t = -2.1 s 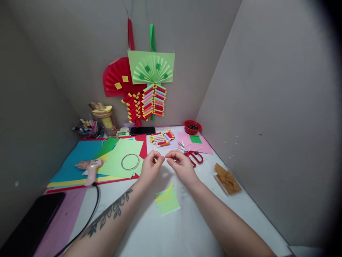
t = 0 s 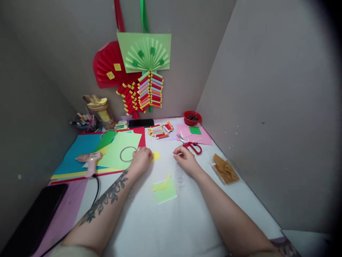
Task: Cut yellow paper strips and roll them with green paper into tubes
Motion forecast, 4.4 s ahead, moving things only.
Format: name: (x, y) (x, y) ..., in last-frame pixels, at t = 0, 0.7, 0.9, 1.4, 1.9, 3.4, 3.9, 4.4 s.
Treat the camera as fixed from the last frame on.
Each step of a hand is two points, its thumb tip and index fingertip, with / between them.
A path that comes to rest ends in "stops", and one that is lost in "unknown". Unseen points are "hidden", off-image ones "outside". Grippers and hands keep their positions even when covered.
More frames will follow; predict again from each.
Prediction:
small light green paper square: (165, 191) (165, 191) (167, 191) (163, 174) (163, 165) (159, 168) (161, 167) (159, 160)
small yellow paper rectangle: (156, 156) (162, 148) stops
thin yellow paper strip: (165, 183) (165, 183) (167, 183) (162, 155) (162, 153) (162, 153) (162, 153) hidden
thin yellow paper strip: (162, 188) (162, 188) (162, 188) (160, 169) (161, 158) (163, 155) stops
left hand: (150, 155)/(151, 156) (158, 156)/(160, 157) (159, 185)/(159, 178) (156, 172)/(154, 168) (157, 163)/(154, 160) (155, 161)/(153, 164) (154, 161)/(153, 163) (155, 162)/(157, 162)
right hand: (175, 155)/(175, 154) (175, 162)/(177, 166) (172, 178)/(168, 175) (169, 155)/(169, 156) (164, 160)/(164, 154) (169, 151)/(167, 149) (165, 156)/(166, 153) (161, 160)/(157, 161)

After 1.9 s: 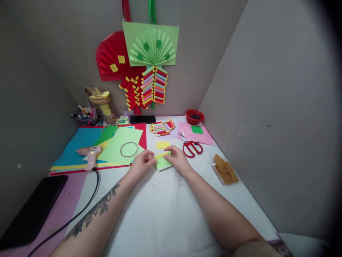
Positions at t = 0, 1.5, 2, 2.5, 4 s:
small light green paper square: (163, 162) (160, 165) (162, 164) (160, 157) (162, 153)
left hand: (157, 160)/(154, 156) (155, 157)/(153, 161) (155, 158)/(154, 160) (156, 158)/(158, 159) (158, 161)/(160, 161)
right hand: (164, 157)/(164, 151) (170, 149)/(168, 147) (166, 153)/(167, 150) (162, 158)/(158, 158) (163, 160)/(158, 159)

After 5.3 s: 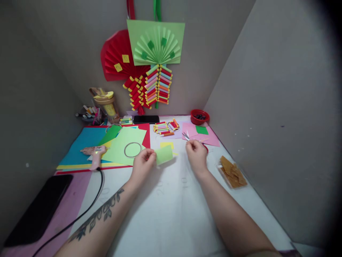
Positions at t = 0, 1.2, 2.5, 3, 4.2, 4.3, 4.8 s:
small light green paper square: (164, 155) (163, 150) (159, 149) (159, 150) stops
left hand: (155, 155)/(156, 157) (162, 160)/(159, 165) stops
right hand: (187, 146)/(185, 146) (165, 158)/(170, 155) (166, 161)/(163, 162) (167, 160)/(164, 163) (168, 160)/(165, 162) (169, 159)/(166, 161) (167, 161)/(164, 163)

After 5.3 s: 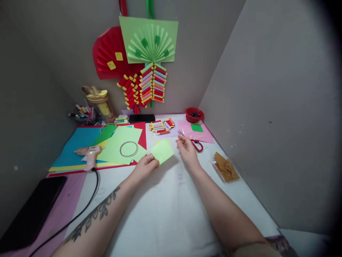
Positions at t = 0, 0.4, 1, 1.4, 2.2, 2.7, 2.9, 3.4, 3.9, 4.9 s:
small light green paper square: (162, 152) (165, 152) (161, 155) (146, 145) (158, 163) (159, 161) (160, 162) (160, 161) stops
left hand: (159, 163)/(157, 167) (160, 162)/(158, 165) (155, 153)/(153, 158) (141, 149)/(138, 153) (155, 157)/(156, 158) (155, 156)/(156, 155) (155, 157)/(156, 156) (155, 157)/(157, 156) (155, 157)/(157, 158) (154, 154)/(154, 156)
right hand: (180, 142)/(181, 137) (172, 149)/(174, 143) (169, 151)/(170, 146) (172, 150)/(170, 151) (161, 158)/(162, 157) (163, 158)/(162, 160) (164, 158)/(161, 160) (163, 157)/(161, 159) (163, 157)/(161, 159) (168, 153)/(168, 155)

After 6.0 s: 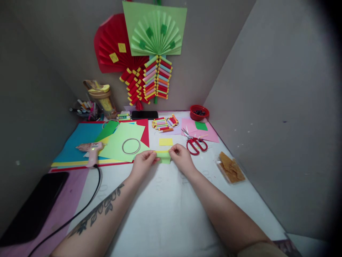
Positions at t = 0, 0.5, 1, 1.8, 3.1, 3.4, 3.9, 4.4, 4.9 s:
small light green paper square: (164, 157) (163, 154) (163, 156) (156, 151) (159, 149) (160, 150) (160, 155) stops
thin yellow paper strip: (162, 151) (163, 151) (163, 153) (154, 143) (157, 142) (159, 144) (158, 150) stops
thin yellow paper strip: hidden hidden hidden (169, 150) (163, 154) (172, 156) (165, 160) (167, 157) (164, 161)
left hand: (157, 153)/(157, 154) (156, 152)/(157, 154) (159, 155)/(161, 157) (149, 150)/(147, 153) (154, 155)/(156, 151) (154, 156)/(158, 152) (156, 160)/(161, 156) (158, 159)/(159, 161) (156, 161)/(161, 162)
right hand: (171, 151)/(171, 153) (174, 148)/(175, 151) (166, 154)/(166, 157) (174, 147)/(171, 150) (168, 152)/(168, 154) (167, 155)/(168, 157) (167, 154)/(169, 156) (167, 153)/(170, 154) (165, 159)/(167, 156)

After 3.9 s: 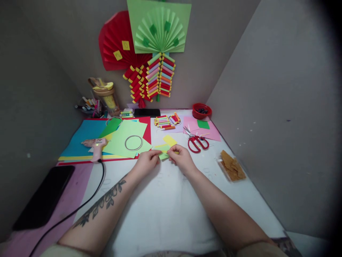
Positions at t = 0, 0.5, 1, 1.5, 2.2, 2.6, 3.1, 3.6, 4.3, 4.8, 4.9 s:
right hand: (168, 151)/(170, 153) (168, 150)/(172, 151) (167, 155)/(169, 153) (166, 155)/(167, 154) (166, 156)/(167, 154) (168, 152)/(171, 150) (171, 153)/(172, 152) (174, 157)/(175, 155) (175, 158)/(175, 156) (172, 163)/(166, 159) (173, 165)/(167, 163)

